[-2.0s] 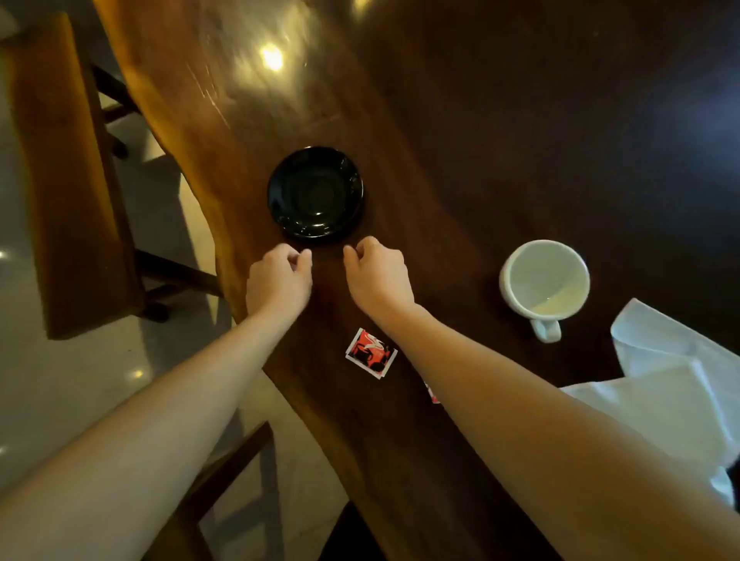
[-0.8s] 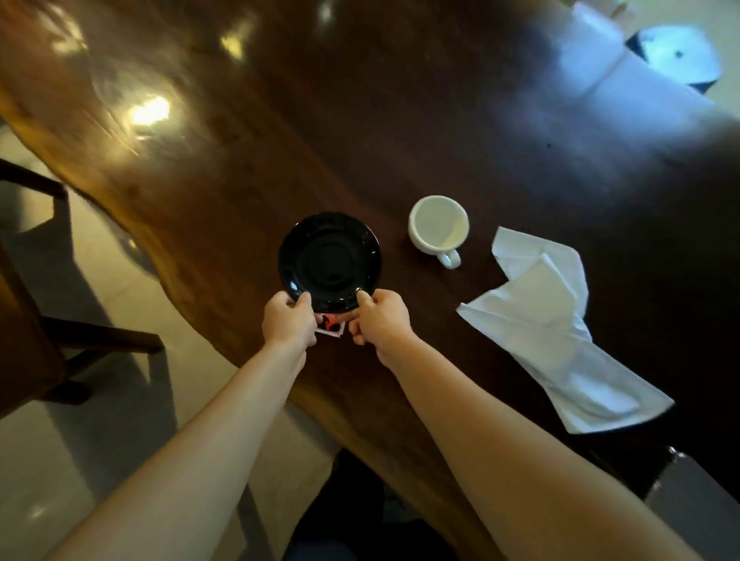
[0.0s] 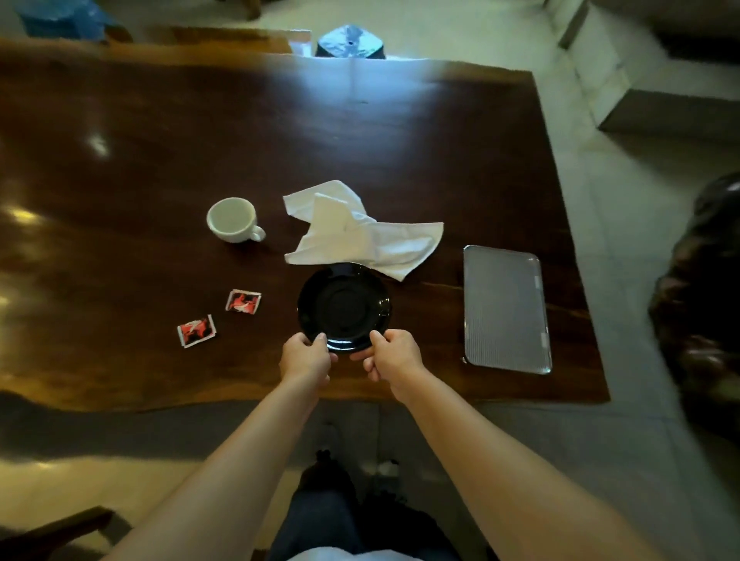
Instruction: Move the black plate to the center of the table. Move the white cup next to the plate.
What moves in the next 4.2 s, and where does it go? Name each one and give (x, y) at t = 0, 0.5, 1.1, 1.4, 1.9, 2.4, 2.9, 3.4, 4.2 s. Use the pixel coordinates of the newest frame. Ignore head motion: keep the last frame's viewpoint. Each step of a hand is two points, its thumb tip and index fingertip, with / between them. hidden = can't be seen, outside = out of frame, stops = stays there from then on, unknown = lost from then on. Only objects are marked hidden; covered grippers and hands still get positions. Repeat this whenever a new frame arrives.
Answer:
black saucer plate: (345, 307) (372, 308) (395, 300) (410, 295) (411, 292) (411, 295) (410, 295) (417, 271) (417, 271)
left hand: (317, 333)/(315, 337) (347, 327)/(344, 330) (367, 321)/(366, 329) (381, 320)/(380, 327) (385, 322)/(385, 330) (384, 327)/(384, 334) (386, 328)/(384, 336) (360, 303)/(352, 307) (215, 254)/(213, 254)
right hand: (372, 329)/(366, 337) (396, 336)/(388, 342) (415, 331)/(406, 338) (428, 329)/(422, 336) (428, 329)/(426, 339) (426, 334)/(428, 342) (427, 333)/(436, 341) (414, 319)/(419, 337) (251, 220)/(253, 217)

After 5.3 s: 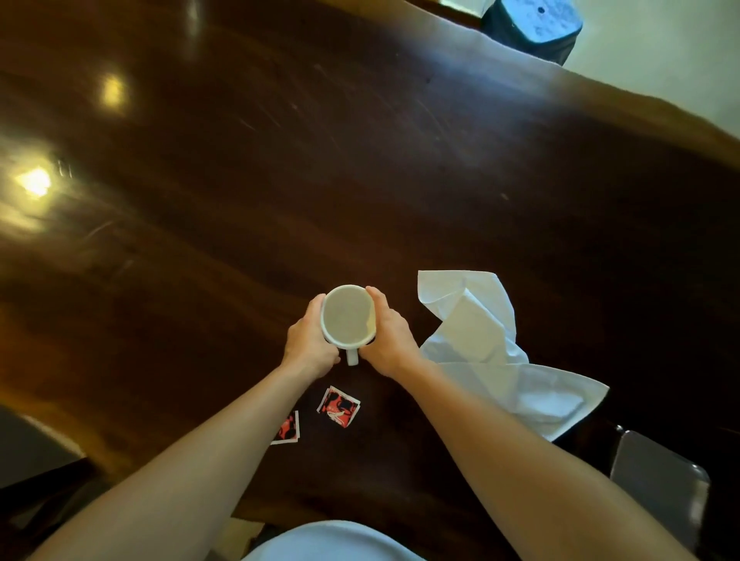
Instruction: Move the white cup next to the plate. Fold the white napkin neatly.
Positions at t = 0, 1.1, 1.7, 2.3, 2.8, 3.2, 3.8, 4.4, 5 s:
white cup: (349, 317) (537, 534) (569, 543) (563, 522) stops
white cloth napkin: (495, 356) (495, 356) (495, 356) (495, 356) (495, 356) (495, 356) (495, 345) (526, 376) (593, 358)
left hand: (339, 348)/(332, 297) outside/(533, 503) outside/(562, 511) (558, 556)/(559, 497) (554, 543)/(552, 481) (543, 491)/(541, 445) (520, 376)/(516, 355) (540, 376)/(530, 363) (528, 259)/(523, 275)
right hand: (346, 332)/(366, 285) (521, 557)/(574, 507) outside/(606, 521) (557, 548)/(596, 499) (565, 550)/(593, 496) (612, 503)/(614, 470) (545, 399)/(541, 359) (568, 384)/(561, 382) outside

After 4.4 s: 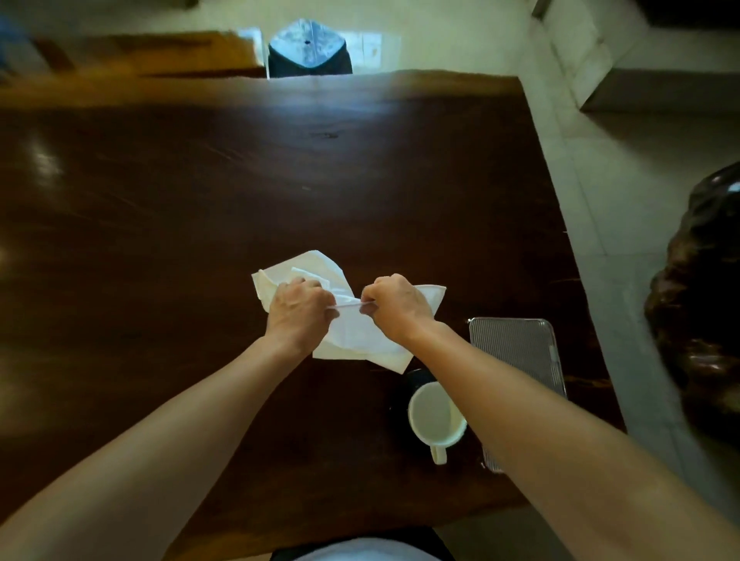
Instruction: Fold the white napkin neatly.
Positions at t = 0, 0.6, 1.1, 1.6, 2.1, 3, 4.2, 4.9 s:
white cloth napkin: (347, 315) (325, 267) (240, 113) (270, 257) (317, 359) (311, 335) (311, 328) (318, 297)
left hand: (337, 306)/(331, 301) (165, 215)/(191, 229) outside (111, 327)/(130, 304) (210, 416)/(219, 412) (198, 320)/(200, 328) (261, 360)/(235, 333) (300, 378)/(279, 354)
right hand: (364, 301)/(362, 303) (418, 208)/(397, 209) outside (424, 253)/(406, 249) (434, 333)/(419, 338) (373, 260)/(375, 268) (349, 309)/(358, 281) (330, 245)/(323, 228)

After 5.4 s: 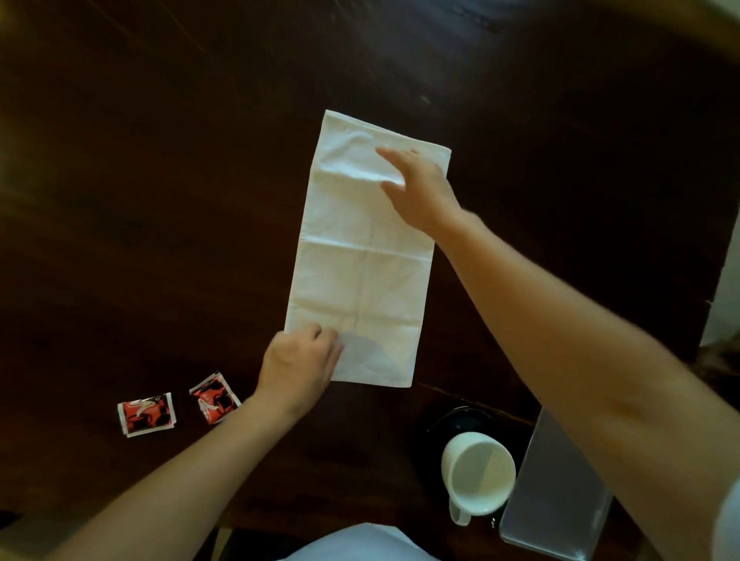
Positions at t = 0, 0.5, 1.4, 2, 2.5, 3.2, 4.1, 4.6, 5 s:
white cloth napkin: (364, 251) (366, 250) (363, 248) (377, 324) (336, 442) (329, 386) stops
left hand: (338, 346)/(330, 338) (311, 248)/(312, 232) (299, 211)/(294, 208) (266, 288)/(262, 281) (261, 480)/(264, 476) (259, 356)/(260, 355) (318, 393)/(305, 344) stops
right hand: (386, 182)/(382, 148) (424, 274)/(431, 252) (448, 222)/(450, 225) (501, 303)/(502, 302) (412, 457)/(414, 464) (399, 349)/(399, 353) (336, 385)/(349, 342) (351, 379)/(367, 338) (347, 387)/(370, 341)

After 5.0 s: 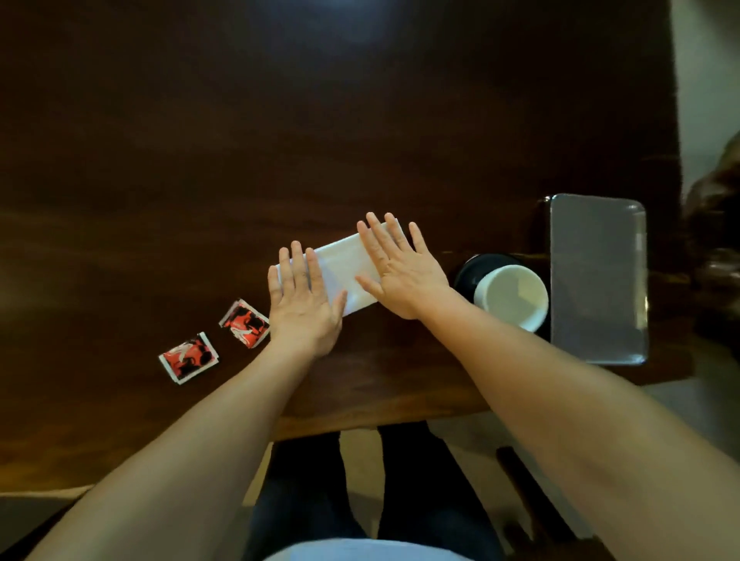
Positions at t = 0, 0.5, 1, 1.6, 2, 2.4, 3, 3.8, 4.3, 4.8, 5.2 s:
white cloth napkin: (342, 274) (357, 301) (350, 300) (361, 306) (368, 277) (371, 275) (377, 283) (383, 324) (616, 293) (665, 264) (611, 239)
left hand: (341, 288)/(306, 248) (314, 304)/(300, 311) (332, 303)/(332, 258) (336, 321)/(352, 277) (327, 269)/(344, 212) (347, 248)/(351, 197) (353, 223)/(338, 215) (388, 245)/(366, 275) (640, 208)/(598, 255) (647, 213)/(644, 251) (606, 255)/(582, 227)
right hand: (362, 271)/(367, 222) (368, 328)/(390, 309) (365, 318)/(397, 284) (380, 329)/(413, 268) (400, 304)/(410, 270) (411, 299)/(432, 259) (445, 261)/(446, 263) (396, 336)/(398, 311) (698, 263)/(648, 284) (732, 235)/(700, 257) (645, 259)/(641, 227)

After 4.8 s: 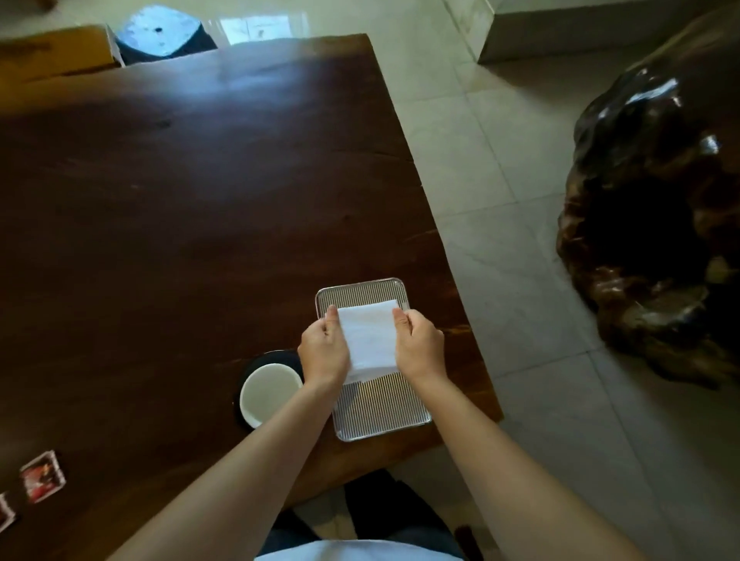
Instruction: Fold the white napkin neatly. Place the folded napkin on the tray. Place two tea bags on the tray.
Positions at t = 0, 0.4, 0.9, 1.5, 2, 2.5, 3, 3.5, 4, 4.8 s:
white cloth napkin: (368, 339) (370, 316) (364, 308) (350, 315) stops
red and black tea bag: (5, 512) (5, 512) (5, 512) (5, 512) (5, 512) (5, 512) outside outside outside outside
red and black tea bag: (43, 477) (43, 477) (43, 477) (43, 477) (43, 477) (43, 477) (38, 478) (21, 486) outside outside
left hand: (330, 305)/(346, 333) (363, 332)/(347, 311) (355, 323)/(338, 307) (294, 317)/(283, 318) (52, 438)/(48, 437) outside outside outside outside outside
right hand: (400, 306)/(394, 326) (386, 330)/(389, 301) (391, 327)/(387, 302) (339, 307)/(335, 300) (86, 412)/(93, 412) outside (25, 497)/(21, 458) (5, 488)/outside outside outside

